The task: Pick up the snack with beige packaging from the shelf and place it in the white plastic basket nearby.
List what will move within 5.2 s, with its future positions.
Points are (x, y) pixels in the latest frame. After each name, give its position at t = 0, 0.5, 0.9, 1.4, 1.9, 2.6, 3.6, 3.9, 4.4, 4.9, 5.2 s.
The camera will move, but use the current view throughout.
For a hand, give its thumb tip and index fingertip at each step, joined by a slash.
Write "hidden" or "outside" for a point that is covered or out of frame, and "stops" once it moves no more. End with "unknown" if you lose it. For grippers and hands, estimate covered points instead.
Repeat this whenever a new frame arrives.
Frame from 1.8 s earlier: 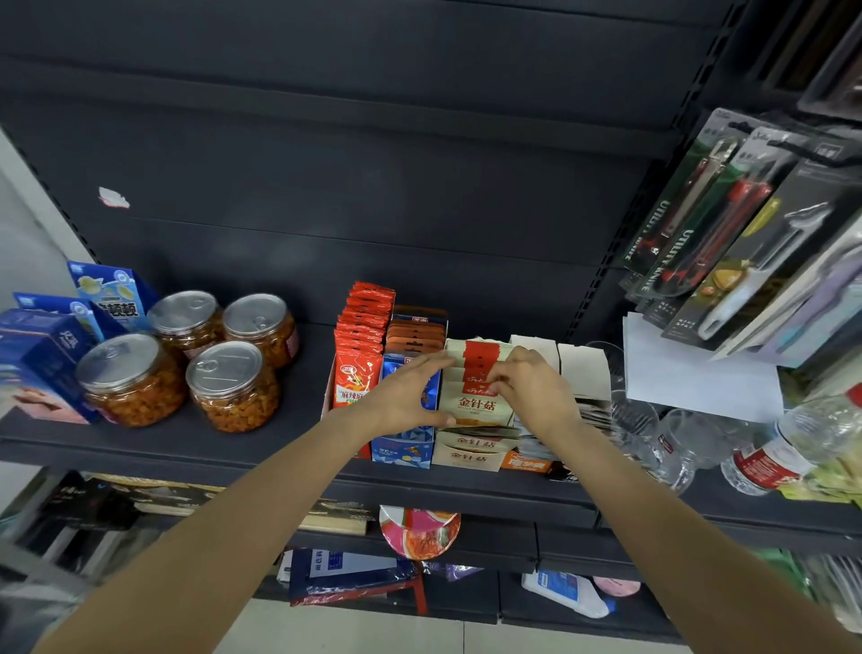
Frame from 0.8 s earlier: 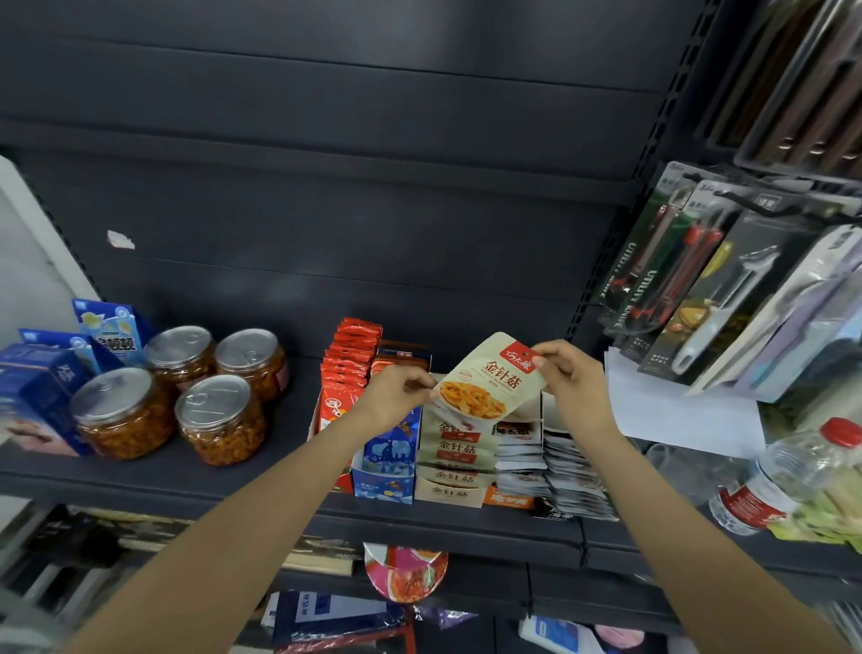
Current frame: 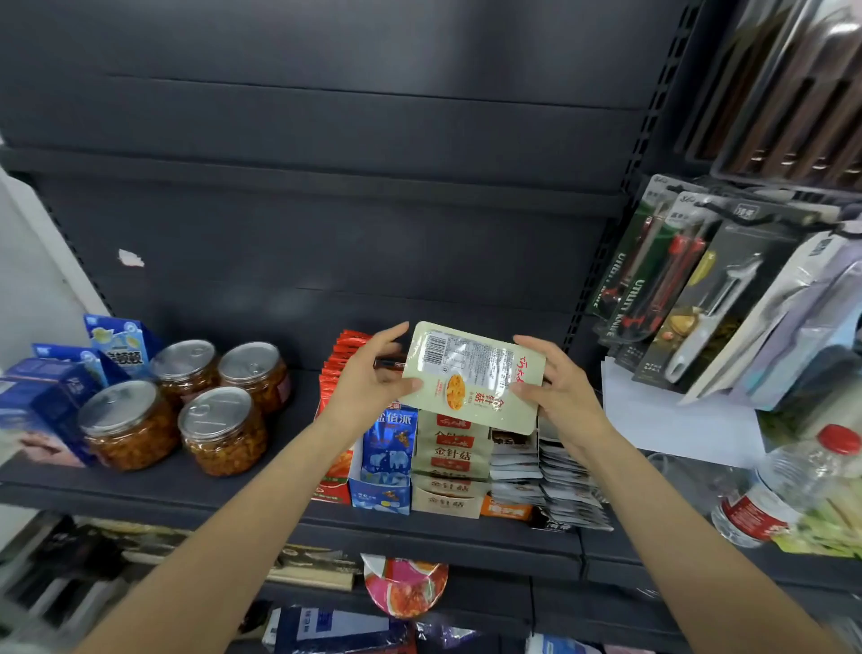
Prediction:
beige enoki mushroom snack pouch: (473, 376) (467, 378) (467, 373) (485, 381) (458, 446) hidden hidden hidden hidden hidden hidden
beige enoki mushroom snack pouch: hidden hidden hidden hidden hidden (451, 431) (477, 365) (462, 362) (453, 379) stops
left hand: (419, 383)/(413, 325) (417, 388)/(414, 321) (410, 380)/(416, 371) (418, 428)/(425, 433) (426, 451)/(425, 408) (426, 453)/(431, 409) (413, 400)/(424, 400) (384, 356)/(417, 383) (405, 399)/(404, 347) (397, 390)/(400, 347) (392, 384)/(406, 387)
right hand: (511, 386)/(512, 344) (508, 380)/(507, 336) (517, 372)/(508, 358) (526, 362)/(519, 363) (470, 427)/(458, 423) (466, 426)/(458, 410) (532, 356)/(527, 353) (521, 358)/(514, 350) (502, 396)/(497, 358) (514, 372)/(494, 352) (501, 366)/(500, 358)

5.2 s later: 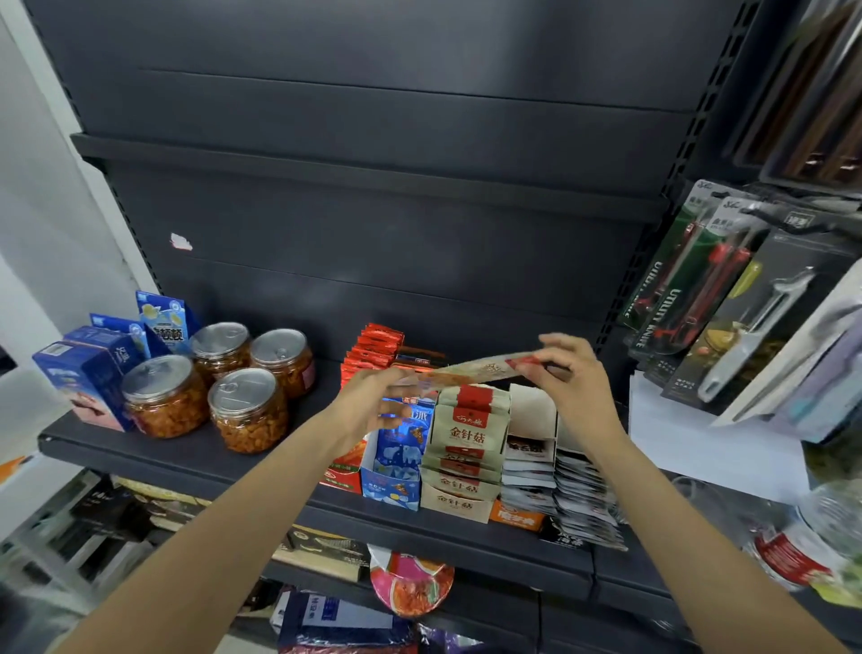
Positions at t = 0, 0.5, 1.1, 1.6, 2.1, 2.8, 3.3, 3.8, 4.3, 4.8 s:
beige enoki mushroom snack pouch: (471, 371) (489, 411) (464, 445) hidden hidden hidden hidden hidden hidden hidden
beige enoki mushroom snack pouch: hidden hidden hidden (467, 432) (488, 383) (483, 363) (485, 366) (481, 370) (490, 378) (468, 427)
left hand: (408, 376)/(422, 381) (424, 432)/(427, 415) (435, 427)/(445, 416) (431, 420)/(432, 412) (428, 397)/(435, 398) (423, 374)/(428, 339) (428, 384)/(441, 328) (415, 381)/(435, 338) (428, 370)/(438, 382) (427, 415)/(441, 384)
right hand: (519, 367)/(518, 358) (512, 388)/(507, 386) (481, 425)/(472, 416) (476, 414)/(470, 405) (527, 354)/(519, 354) (546, 354)/(526, 336) (529, 387)/(533, 337) (550, 377)/(532, 341) (545, 367)/(539, 367) (496, 411)/(483, 404)

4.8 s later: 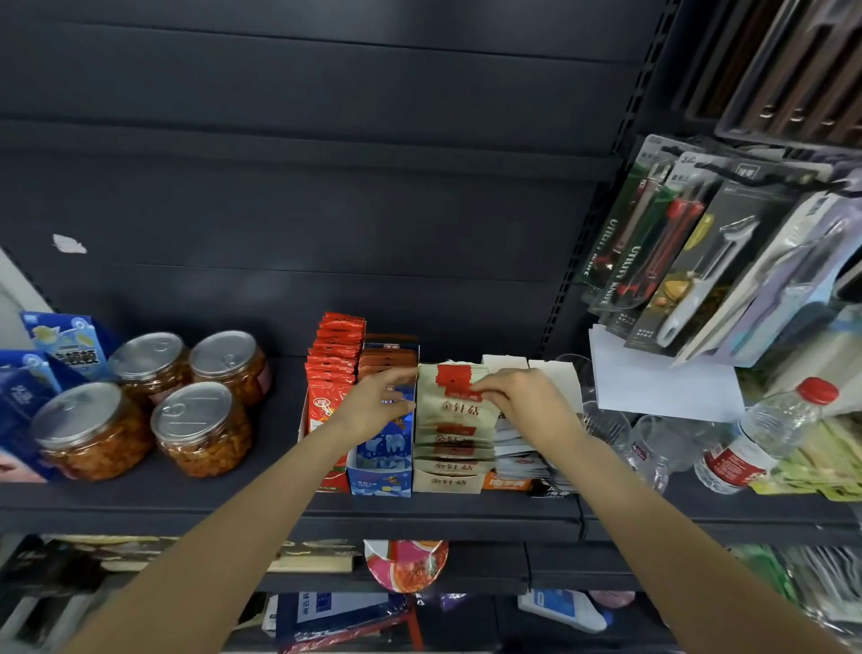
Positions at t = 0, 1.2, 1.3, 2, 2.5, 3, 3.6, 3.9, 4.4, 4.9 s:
beige enoki mushroom snack pouch: hidden (451, 391) (451, 392) (466, 346) (453, 320) (452, 322) (459, 339) (486, 347) (482, 365) (452, 420)
left hand: (411, 403)/(420, 368) (422, 395)/(416, 392) (422, 396)/(415, 389) (409, 354)/(417, 364) (396, 334)/(400, 310) (406, 351)/(394, 273) (408, 347)/(416, 343) (407, 362)/(419, 363) (421, 401)/(420, 391) (414, 392)/(424, 388)
right hand: (482, 389)/(467, 383) (471, 393)/(472, 390) (471, 391)/(472, 389) (510, 313)/(508, 318) (528, 303)/(510, 301) (506, 344)/(506, 295) (517, 329)/(509, 319) (528, 325)/(522, 319) (516, 341)/(508, 333) (460, 406)/(451, 400)

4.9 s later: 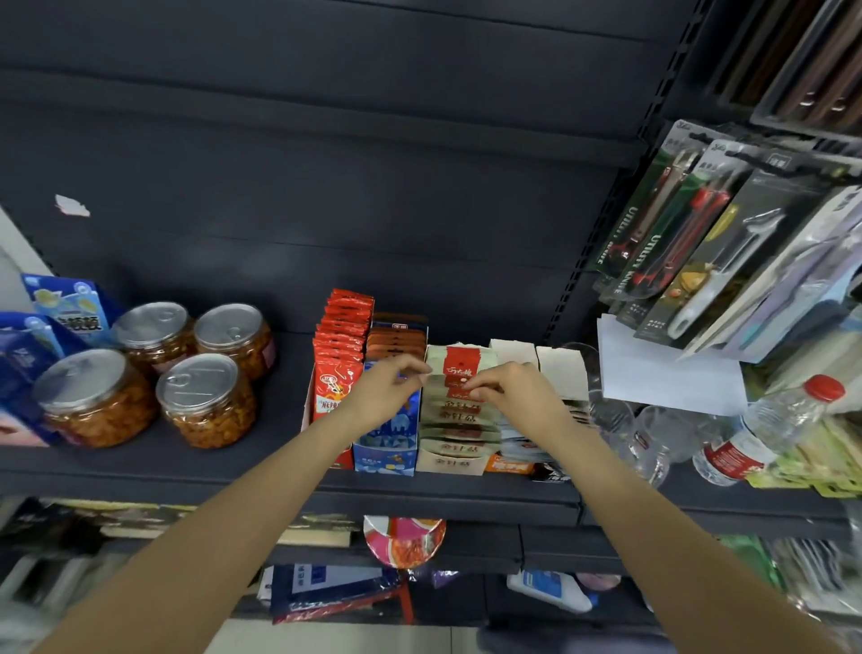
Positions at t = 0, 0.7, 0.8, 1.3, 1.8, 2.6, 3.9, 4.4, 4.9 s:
beige enoki mushroom snack pouch: hidden (457, 379) (458, 388) (473, 377) (482, 321) (465, 343) (472, 399) hidden hidden
left hand: (424, 373)/(434, 369) (428, 395)/(428, 378) (428, 403)/(422, 395) (430, 407)/(437, 406) (408, 316)/(427, 340) (408, 355)/(408, 289) (417, 391)/(423, 380) (422, 394)/(425, 367) (428, 382)/(427, 352)
right hand: (470, 388)/(460, 383) (468, 386)/(463, 376) (473, 377)/(467, 370) (508, 350)/(500, 345) (538, 313)/(532, 309) (520, 356)/(527, 312) (493, 378)/(479, 368) (472, 411)/(456, 401) (483, 372)/(484, 360)

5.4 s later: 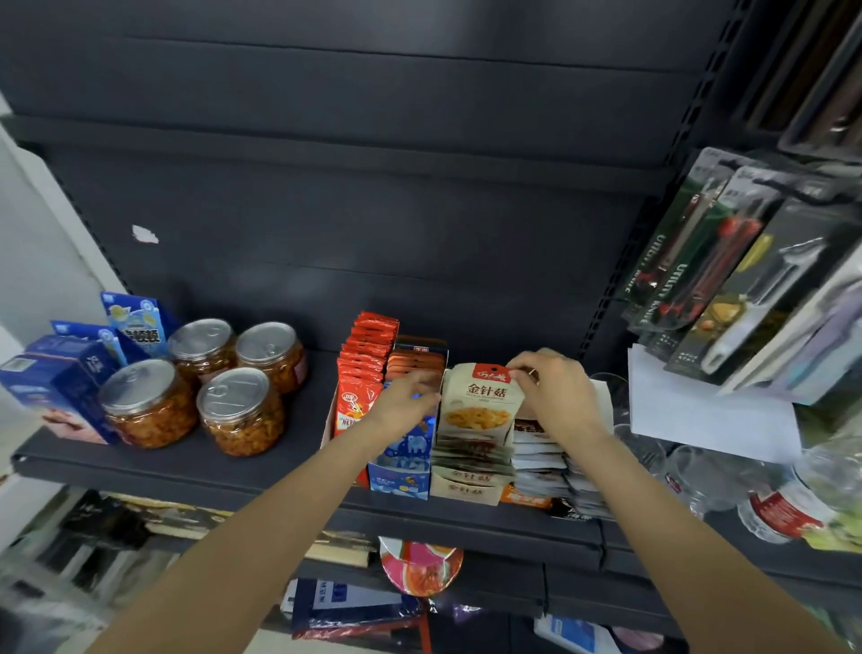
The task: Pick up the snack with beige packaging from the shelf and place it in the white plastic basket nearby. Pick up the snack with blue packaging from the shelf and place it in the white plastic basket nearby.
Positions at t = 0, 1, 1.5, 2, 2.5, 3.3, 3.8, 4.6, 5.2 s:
beige enoki mushroom snack pouch: (481, 401) (511, 357) (428, 352) (172, 388) outside outside outside outside hidden
left hand: (438, 397)/(440, 377) (455, 386)/(457, 381) (387, 367)/(372, 328) (170, 394)/(180, 393) outside outside outside (135, 406)/(156, 399) (402, 404)/(410, 392)
right hand: (515, 365)/(505, 364) (549, 321)/(540, 320) (504, 341)/(493, 340) (270, 351)/(269, 354) outside outside outside (225, 428)/(233, 432) (483, 402)/(480, 386)

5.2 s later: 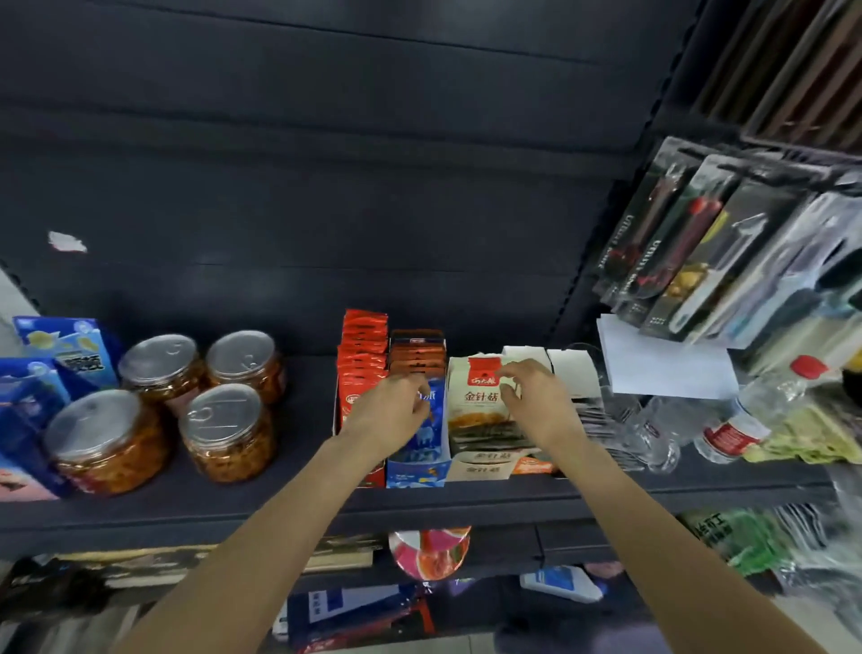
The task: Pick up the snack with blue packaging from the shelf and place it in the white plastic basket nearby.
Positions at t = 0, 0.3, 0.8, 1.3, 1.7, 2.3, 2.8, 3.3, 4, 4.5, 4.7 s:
beige enoki mushroom snack pouch: (478, 395) (478, 395) (482, 395) (493, 391) (517, 333) (517, 349) (513, 359) (532, 393) (498, 411) hidden hidden
left hand: (427, 397)/(429, 384) (448, 382)/(451, 345) (463, 411)/(448, 351) (455, 391)/(447, 356) (442, 341)/(459, 364) (477, 373)/(470, 321) (464, 388)/(462, 350) (460, 401)/(464, 400) (460, 383)/(455, 379) (457, 374)/(450, 372) (459, 371)/(450, 377)
right hand: (503, 383)/(494, 369) (498, 373)/(491, 353) (508, 384)/(491, 359) (512, 362)/(512, 364) (558, 306)/(568, 310) (570, 359)/(570, 320) (586, 347)/(569, 327) (559, 362)/(551, 357) (520, 386)/(500, 378) (520, 379)/(504, 369) (510, 393)/(496, 368)

